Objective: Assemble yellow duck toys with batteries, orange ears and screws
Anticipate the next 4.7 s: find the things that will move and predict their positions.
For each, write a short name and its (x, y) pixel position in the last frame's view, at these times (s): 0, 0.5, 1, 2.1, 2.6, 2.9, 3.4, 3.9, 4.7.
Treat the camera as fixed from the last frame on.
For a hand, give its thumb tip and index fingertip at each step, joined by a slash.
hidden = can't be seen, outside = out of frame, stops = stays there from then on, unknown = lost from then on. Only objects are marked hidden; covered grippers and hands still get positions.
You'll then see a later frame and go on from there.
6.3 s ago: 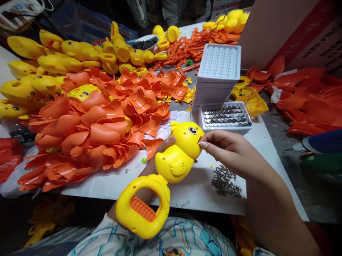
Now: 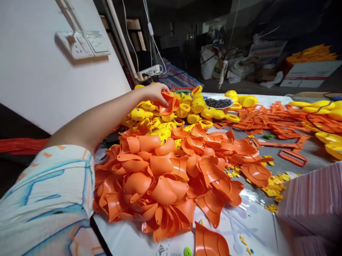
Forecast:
curved orange plastic ear piece: (169, 105) (188, 149) hidden hidden hidden hidden hidden hidden hidden
small yellow battery cover: hidden hidden hidden hidden hidden (272, 228) outside outside hidden
left hand: (169, 110)/(170, 99) (184, 151)/(194, 141) outside/(223, 220) (203, 239)/outside (209, 241)/outside (205, 243)/(239, 254) outside/(229, 248) outside/(239, 253) (181, 204)/(178, 174)

